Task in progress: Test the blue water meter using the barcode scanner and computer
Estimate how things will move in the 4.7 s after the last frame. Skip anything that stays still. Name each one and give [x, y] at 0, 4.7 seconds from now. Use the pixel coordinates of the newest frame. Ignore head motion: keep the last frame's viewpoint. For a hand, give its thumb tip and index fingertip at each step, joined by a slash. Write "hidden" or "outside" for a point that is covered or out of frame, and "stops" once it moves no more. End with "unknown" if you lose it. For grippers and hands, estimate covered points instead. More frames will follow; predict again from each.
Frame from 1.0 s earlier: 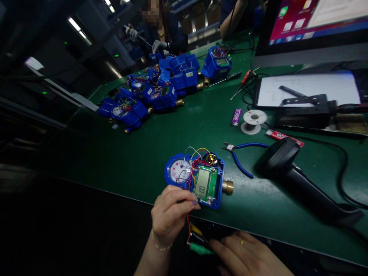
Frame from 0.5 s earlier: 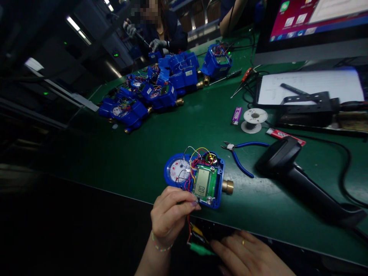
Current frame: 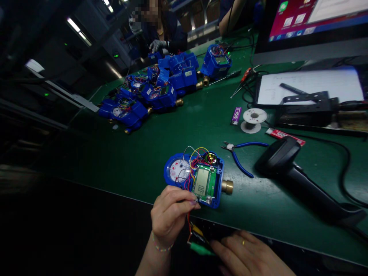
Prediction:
right hand: [229, 260]/[212, 245] outside

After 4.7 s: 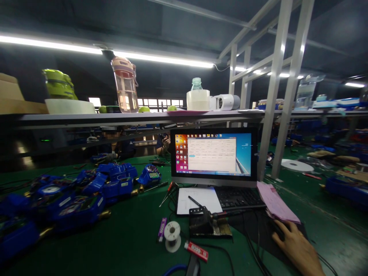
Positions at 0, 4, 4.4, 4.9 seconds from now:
black barcode scanner: [194, 268] [194, 268] [194, 268] outside
right hand: [276, 230]/[276, 221] [276, 230]/[276, 221] [273, 229]/[275, 217] outside

